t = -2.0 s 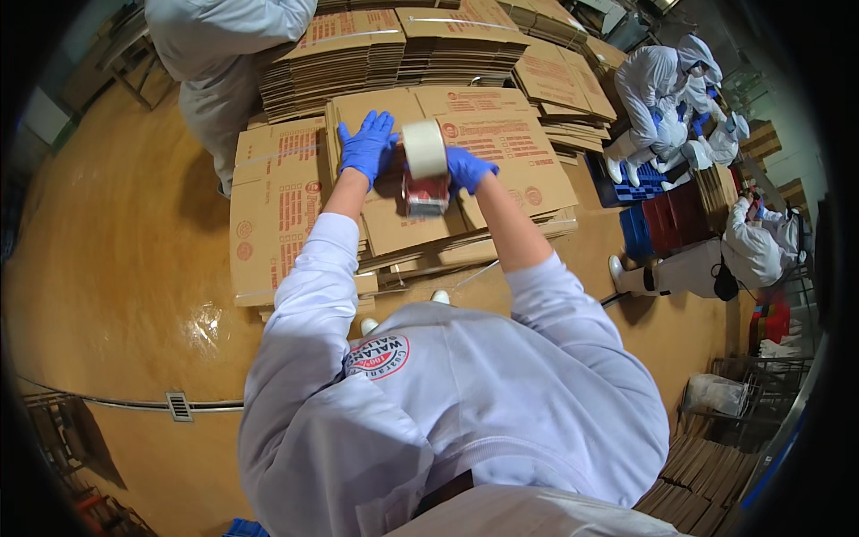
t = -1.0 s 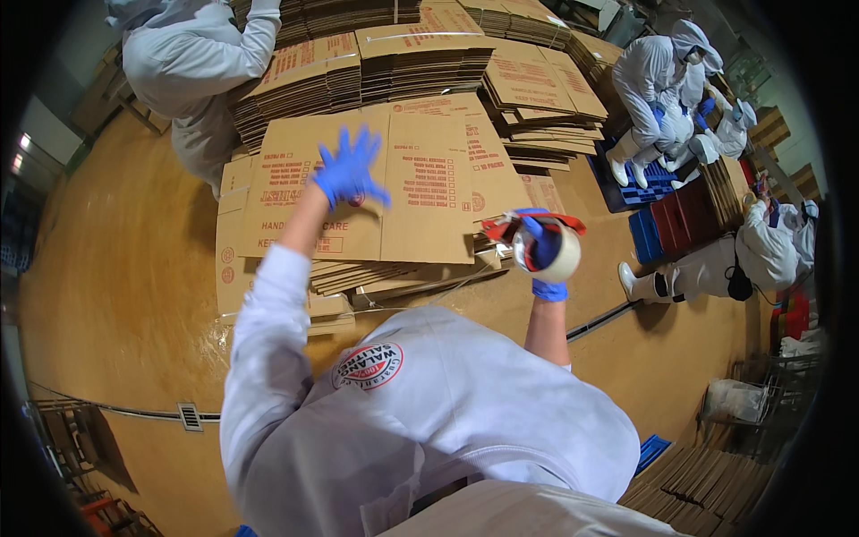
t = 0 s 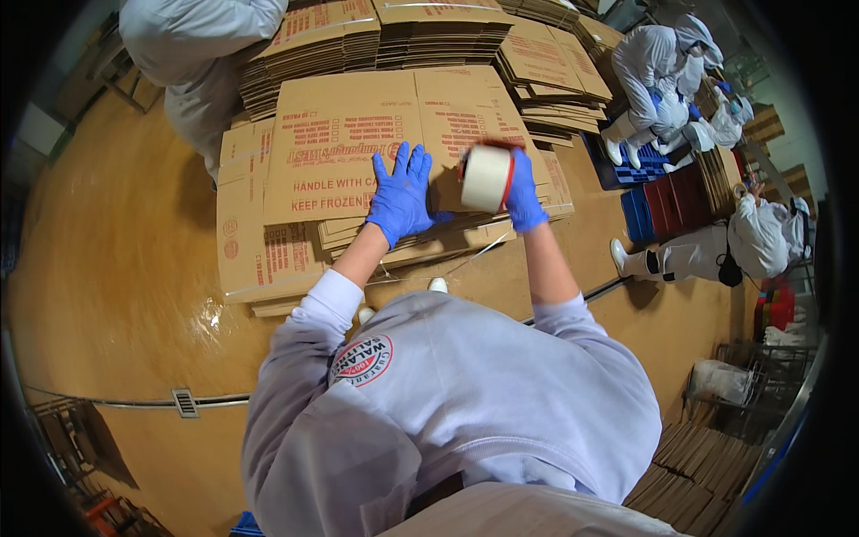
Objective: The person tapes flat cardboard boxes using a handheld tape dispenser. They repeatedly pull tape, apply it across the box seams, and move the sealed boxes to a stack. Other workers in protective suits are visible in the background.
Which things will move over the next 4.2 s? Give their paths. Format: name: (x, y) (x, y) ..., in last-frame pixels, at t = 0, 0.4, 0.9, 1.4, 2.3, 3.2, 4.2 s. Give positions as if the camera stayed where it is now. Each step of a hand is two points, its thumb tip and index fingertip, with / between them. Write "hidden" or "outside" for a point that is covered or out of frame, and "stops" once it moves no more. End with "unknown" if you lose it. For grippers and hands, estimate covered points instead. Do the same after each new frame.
red tape dispenser with tape roll: (486, 176) (503, 150) (592, 246) (636, 261) (595, 183) (427, 205) (488, 158)
flat cardboard box with red print: (392, 145) (392, 145) (400, 126) (559, 31) (550, 57) stops
flat cardboard box with red print: hidden hidden hidden (416, 138) (415, 142) (436, 135) (436, 135)
left hand: (447, 215)/(423, 156) (446, 204)/(412, 148) (290, 170)/(282, 161) (525, 34)/(521, 40) (378, 179)/(338, 134) (418, 223)/(372, 188) (384, 125)/(371, 97)
right hand: (485, 154)/(478, 150) (495, 156)/(495, 138) (586, 243)/(586, 230) (632, 260)/(635, 250) (587, 170)/(583, 167) (414, 173)/(408, 169) (473, 158)/(476, 143)

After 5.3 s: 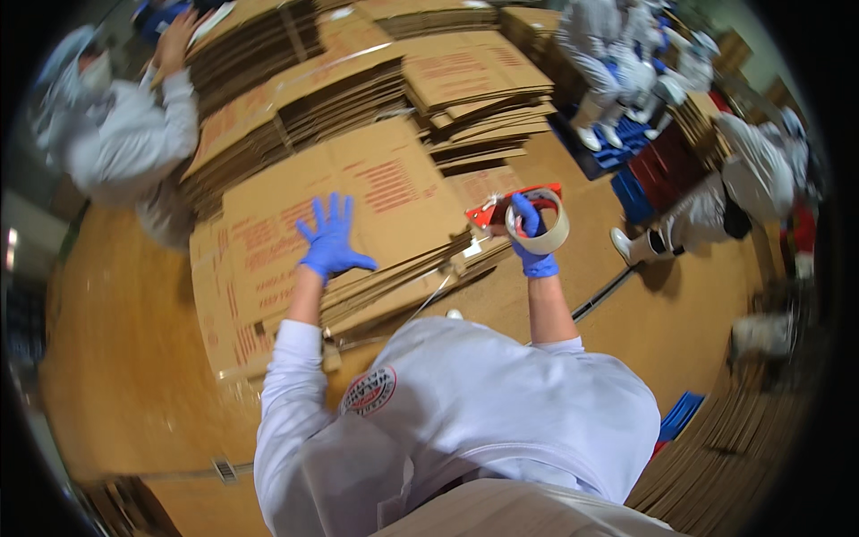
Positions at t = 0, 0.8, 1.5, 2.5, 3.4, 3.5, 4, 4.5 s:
red tape dispenser with tape roll: (523, 219) (417, 232) (408, 174) (509, 210) (684, 342) (701, 360) hidden (728, 492)
flat cardboard box with red print: (342, 222) (339, 226) (339, 226) (343, 143) (470, 73) (472, 72) (464, 69) (464, 69)
left hand: (372, 257)/(341, 193) (405, 274)/(354, 222) (400, 191)/(395, 166) (233, 231)/(237, 222) (409, 100)/(406, 100) (412, 97)/(406, 98) (378, 110)/(381, 118) (336, 144)/(341, 141)
right hand: (507, 212)/(511, 197) (405, 201)/(402, 201) (406, 169)/(416, 175) (499, 212)/(492, 198) (692, 335)/(692, 325) (710, 357)/(715, 348) unknown

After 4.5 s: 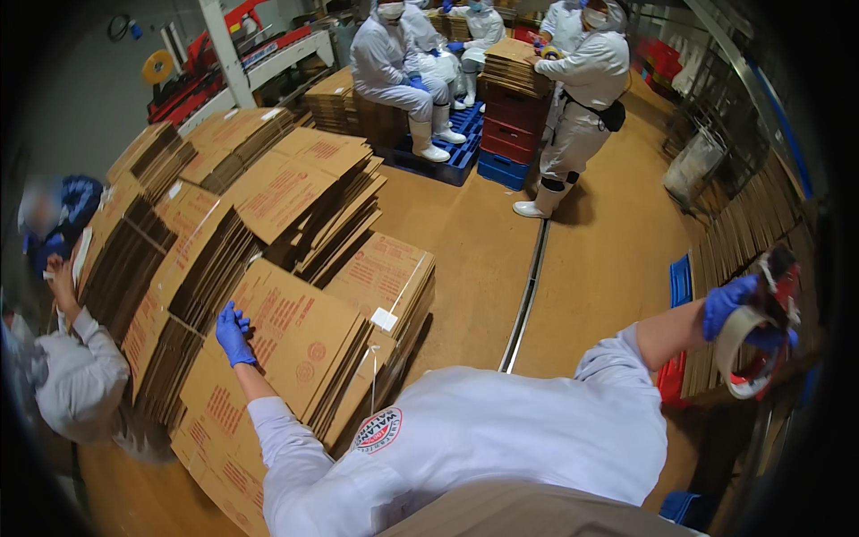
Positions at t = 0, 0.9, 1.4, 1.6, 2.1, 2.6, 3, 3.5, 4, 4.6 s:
red tape dispenser with tape roll: (758, 329) (350, 325) (340, 300) (338, 304) (336, 303) (337, 309) (339, 314) (339, 315) (270, 322) (233, 378)
right hand: (781, 337)/(795, 317) (340, 314)/(332, 315) (325, 296)/(321, 299) (324, 298)/(319, 302) (321, 302)/(317, 299) (322, 300)/(322, 301) (325, 305)/(324, 303) (324, 309)/(322, 307) (263, 331)/(249, 322) (219, 361)/(220, 362)

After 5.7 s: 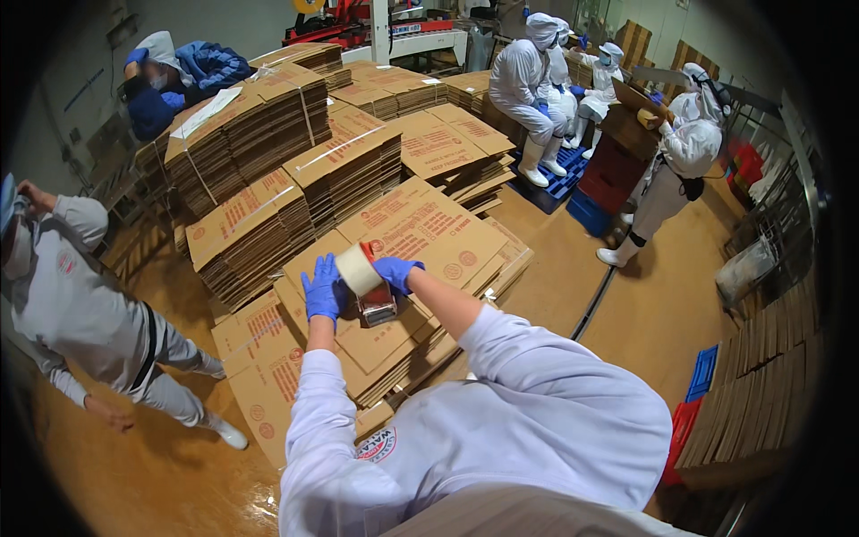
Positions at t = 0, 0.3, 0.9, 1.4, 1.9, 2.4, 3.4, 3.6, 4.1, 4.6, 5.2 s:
red tape dispenser with tape roll: (365, 281) (504, 237) (557, 193) (555, 186) (473, 195) (447, 238) (478, 229) (485, 231) (493, 232) (490, 234) (575, 219)
flat cardboard box with red print: (396, 262) (396, 262) (409, 265) (382, 195) (386, 279) (385, 282) (385, 282) (385, 282) (387, 272) (386, 265) (468, 117)
left hand: (341, 281)/(335, 261) (359, 266)/(340, 242) (455, 314)/(452, 270) (347, 152)/(359, 112) (461, 286)/(405, 254) (469, 296)/(415, 260) (407, 235)/(380, 220) (340, 334)/(293, 336) (318, 367)/(309, 370) (301, 380)/(285, 377) (420, 137)/(421, 138)
right hand: (357, 275)/(358, 276) (489, 242)/(486, 228) (557, 180)/(549, 178) (552, 173)/(540, 171) (454, 191)/(448, 178) (436, 223)/(431, 223) (465, 225)/(457, 224) (472, 224)/(469, 224) (483, 231)/(475, 227) (484, 234)/(466, 230) (572, 206)/(562, 209)

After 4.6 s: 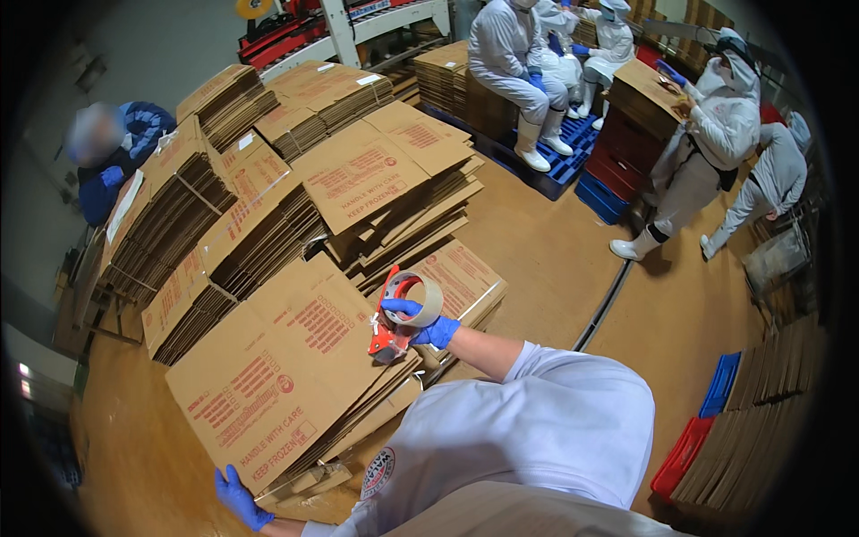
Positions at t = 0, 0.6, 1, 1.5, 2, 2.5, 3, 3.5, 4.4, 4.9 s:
red tape dispenser with tape roll: (405, 310) (533, 270) (567, 304) (427, 289) (262, 379) (298, 438) (255, 381) (461, 347) (635, 290) (629, 263)
flat cardboard box with red print: (279, 369) (376, 146) (382, 148) stops
flat cardboard box with red print: (297, 357) (297, 357) (297, 357) (297, 357) (297, 357) (297, 357) (297, 357) (305, 356) (304, 340) (304, 340)
left hand: (227, 468)/(221, 461) (307, 200)/(311, 198) (333, 179)/(325, 179) (297, 453)/(244, 420) (329, 441)/(277, 423) (322, 441)/(286, 419) (256, 365)/(253, 347) (256, 355)/(224, 340) (536, 246)/(522, 231) (522, 160)/(510, 151)
right hand: (395, 314)/(377, 307) (529, 251)/(515, 256) (566, 282)/(554, 284) (413, 286)/(404, 278) (242, 355)/(239, 358) (287, 427)/(281, 412) (253, 385)/(269, 379) (450, 354)/(440, 343) (626, 287)/(628, 279) (631, 256)/(628, 263)

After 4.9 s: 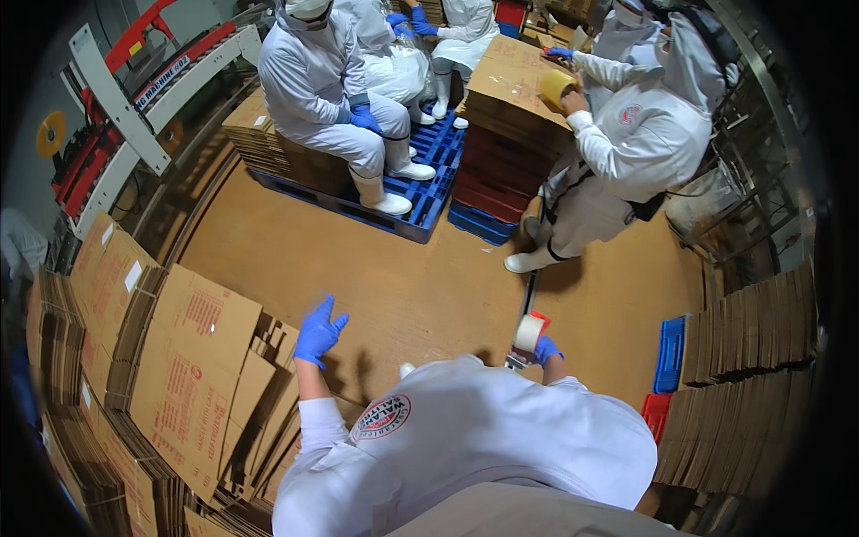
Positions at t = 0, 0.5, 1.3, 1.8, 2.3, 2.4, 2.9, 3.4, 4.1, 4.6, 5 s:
red tape dispenser with tape roll: (529, 338) (483, 252) (477, 232) (462, 230) (455, 242) (440, 254) (385, 350) (376, 360) (395, 359) (397, 452) (435, 446)
left hand: (345, 318)/(328, 299) (256, 278)/(238, 274) (255, 336)/(224, 352) (257, 341)/(238, 350) (370, 377)/(355, 374) (411, 400)/(397, 398) (507, 487)/(497, 490) outside outside outside outside
right hand: (531, 332)/(529, 336) (485, 253)/(492, 258) (476, 232)/(480, 232) (466, 231)/(469, 227) (454, 241)/(459, 238) (437, 251)/(439, 250) (383, 348)/(380, 351) (370, 359)/(370, 358) (387, 369)/(388, 367) (386, 446)/(382, 440) (422, 439)/(415, 434)

